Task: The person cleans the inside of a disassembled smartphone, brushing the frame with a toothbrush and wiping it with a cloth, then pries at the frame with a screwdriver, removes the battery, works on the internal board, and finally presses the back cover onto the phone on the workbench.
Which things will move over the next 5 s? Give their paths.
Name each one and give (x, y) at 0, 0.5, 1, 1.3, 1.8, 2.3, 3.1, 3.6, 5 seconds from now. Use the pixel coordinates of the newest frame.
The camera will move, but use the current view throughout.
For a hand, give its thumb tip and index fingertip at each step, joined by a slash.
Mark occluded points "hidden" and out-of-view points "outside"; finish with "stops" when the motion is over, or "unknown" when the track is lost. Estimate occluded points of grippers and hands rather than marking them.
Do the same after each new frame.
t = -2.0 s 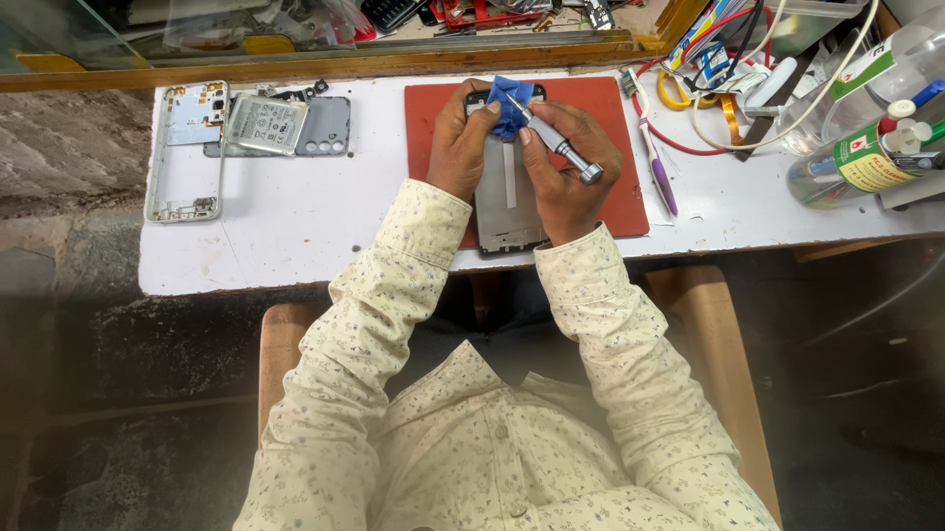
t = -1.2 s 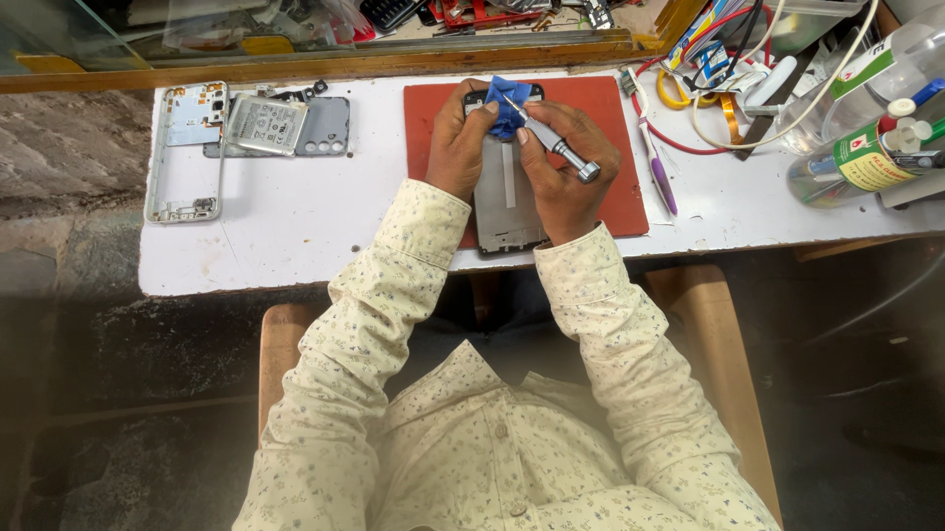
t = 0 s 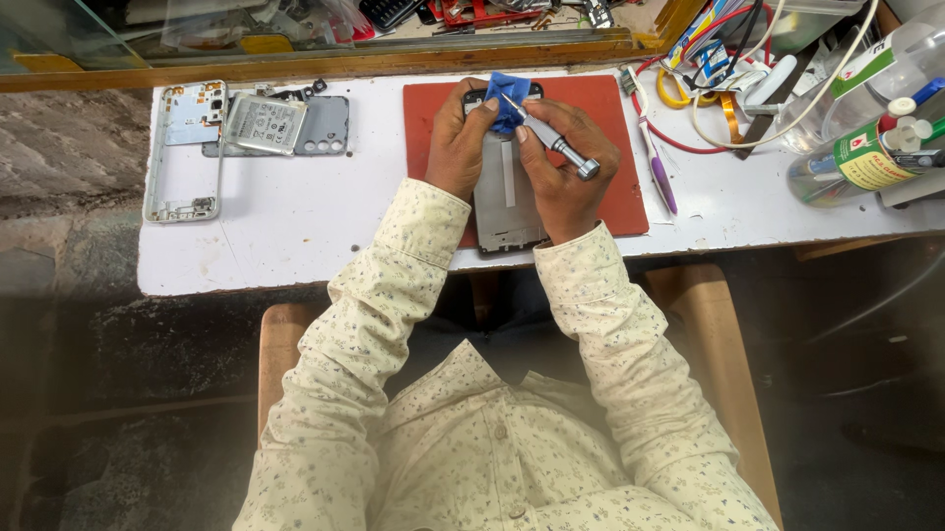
small blue cloth: (506, 102) (508, 100) (508, 100) (509, 99) (510, 99) (509, 100) (506, 105) (516, 114) (528, 96)
grey precision screwdriver: (552, 139) (555, 139) (552, 138) (556, 139) (553, 137) (552, 138) (554, 139) (573, 144) hidden
left hand: (492, 101)/(501, 97) (494, 98)/(503, 98) (494, 99)/(503, 98) (495, 99)/(504, 97) (497, 101)/(504, 97) (497, 99)/(503, 97) (491, 104)/(502, 95) (505, 120)/(501, 94) (517, 105)/(502, 93)
right hand: (521, 128)/(531, 103) (524, 130)/(536, 104) (523, 129)/(533, 104) (524, 128)/(534, 105) (523, 129)/(533, 103) (523, 130)/(533, 104) (522, 129)/(533, 105) (539, 132)/(548, 116) (674, 116)/(684, 98)

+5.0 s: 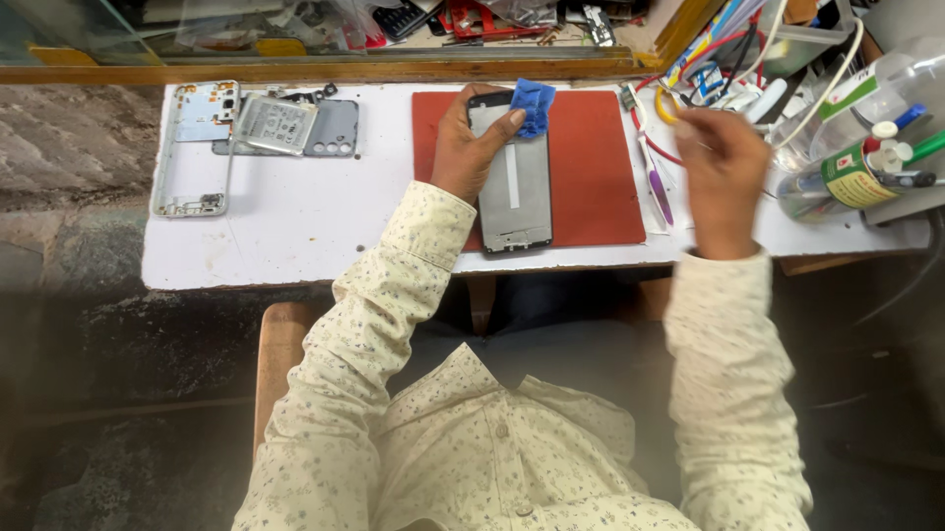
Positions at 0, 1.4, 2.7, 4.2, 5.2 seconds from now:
small blue cloth: (532, 108) (755, 120) outside hidden hidden
left hand: (521, 116)/(507, 104) (502, 117)/(496, 100) (497, 117)/(493, 101) (520, 114)/(514, 103) (520, 115)/(512, 105)
right hand: (671, 132)/(681, 115) (767, 115)/(792, 93) outside (529, 100)/(537, 92) (530, 93)/(530, 83)

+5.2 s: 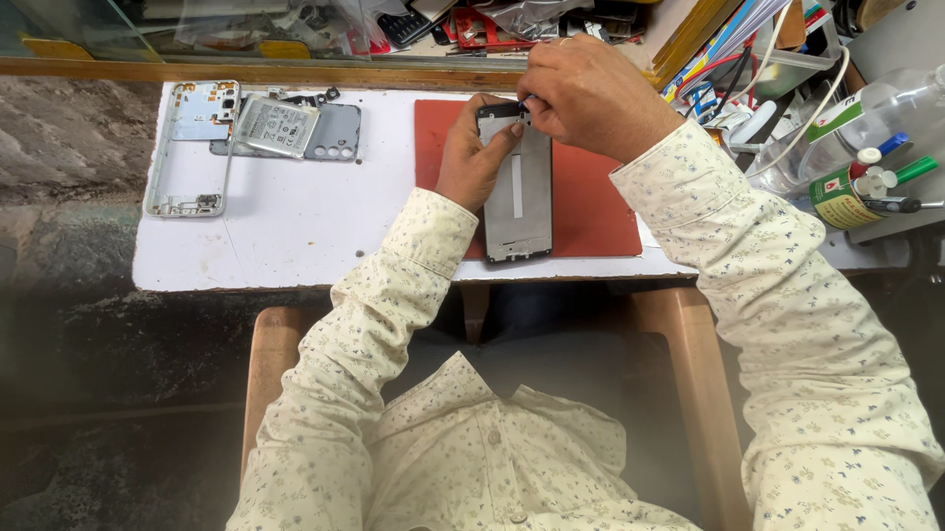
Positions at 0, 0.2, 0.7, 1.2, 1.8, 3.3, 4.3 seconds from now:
phone display frame with grey metal back: (517, 183) (517, 182) (515, 181) (520, 181) (518, 181) (489, 155) (467, 206)
small blue cloth: hidden hidden (565, 100) (581, 155) (560, 146) (564, 207) (538, 222)
left hand: (520, 126)/(512, 116) (518, 127)/(510, 116) (517, 126)/(509, 111) (523, 126)/(517, 112) (520, 126)/(513, 111) (457, 133)/(443, 120) (444, 188)/(424, 150)
right hand: (531, 105)/(531, 95) (534, 107)/(537, 99) (548, 109)/(557, 106) (577, 134)/(574, 135) (555, 114)/(560, 118) (563, 180)/(562, 182) (527, 213)/(532, 213)

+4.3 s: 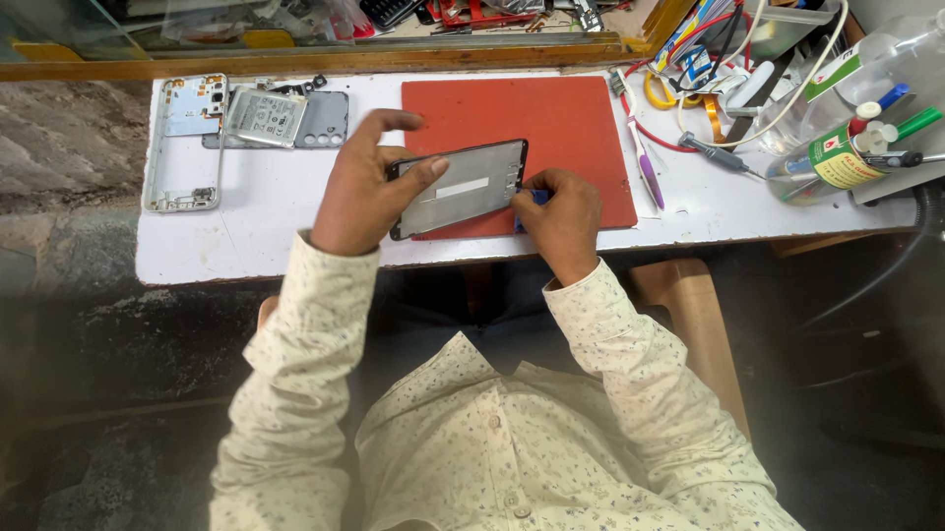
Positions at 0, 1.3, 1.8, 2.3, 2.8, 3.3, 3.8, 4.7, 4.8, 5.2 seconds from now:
phone display frame with grey metal back: (459, 187) (519, 73) (526, 92) (533, 99) (528, 101) (492, 70) (457, 74) (446, 102) (451, 106) (447, 118)
small blue cloth: (534, 201) (493, 192) (581, 80) (583, 79) (575, 87) (507, 165) (488, 201) (530, 169) (528, 173) (513, 162)
left hand: (435, 170)/(414, 133) (479, 119)/(462, 126) (498, 129)/(480, 140) (505, 142)/(487, 152) (502, 143)/(485, 155) (472, 132)/(457, 142) (451, 153)/(440, 149) (432, 134)/(474, 99) (426, 136)/(475, 104) (409, 131)/(481, 112)
right hand: (523, 192)/(528, 191) (500, 152)/(489, 150) (599, 46)/(599, 31) (596, 38)/(591, 28) (579, 51)/(576, 43) (509, 140)/(503, 139) (491, 172)/(485, 181) (517, 152)/(526, 148) (514, 153)/(521, 154) (517, 194)/(507, 164)

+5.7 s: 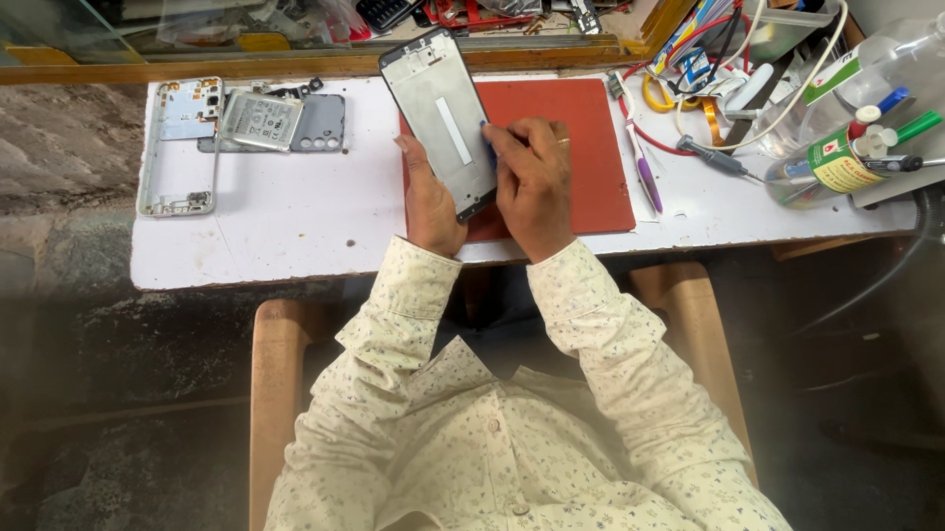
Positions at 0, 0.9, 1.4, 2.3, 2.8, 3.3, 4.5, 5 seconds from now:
phone display frame with grey metal back: (442, 125) (461, 57) (471, 121) (455, 120) stops
small blue cloth: (492, 152) (422, 106) (445, 108) hidden hidden (483, 170) (469, 152) (466, 114)
left hand: (398, 138)/(445, 111) (480, 158)/(498, 141) (435, 153)/(486, 146) (409, 136)/(483, 130) (402, 141)/(473, 129) (407, 137)/(487, 129) (413, 144)/(471, 128) (431, 146)/(482, 136)
right hand: (501, 151)/(487, 130) (436, 105)/(422, 78) (454, 85)/(441, 65) (492, 239)/(470, 214) (483, 229)/(465, 204) (498, 189)/(483, 161) (480, 146)/(470, 130) (453, 86)/(443, 73)

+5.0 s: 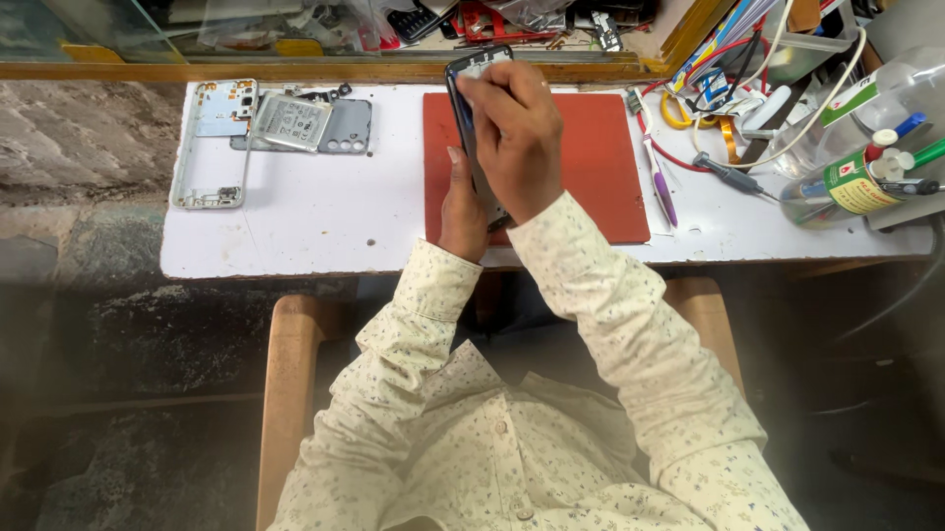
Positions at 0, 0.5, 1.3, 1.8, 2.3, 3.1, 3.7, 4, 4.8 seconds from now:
phone display frame with grey metal back: (471, 133) (481, 135) (481, 126) (483, 135) (490, 141) (474, 137) (495, 135) stops
small blue cloth: (489, 123) (488, 84) (451, 98) (501, 160) (489, 71) (511, 91) (526, 105) (622, 168) (728, 130)
left hand: (451, 153)/(500, 146) (457, 158)/(480, 145) (450, 156)/(493, 145) (442, 152)/(483, 138) (453, 154)/(464, 142) (453, 149)/(498, 138) (450, 144)/(499, 136) (441, 134)/(518, 132) (441, 134)/(511, 129)
right hand: (477, 95)/(469, 83) (497, 66)/(487, 58) (466, 96)/(454, 74) (523, 172)/(510, 157) (509, 81)/(497, 64) (475, 109)/(465, 89) (542, 98)/(530, 87) (631, 164)/(626, 143) (745, 161)/(775, 129)

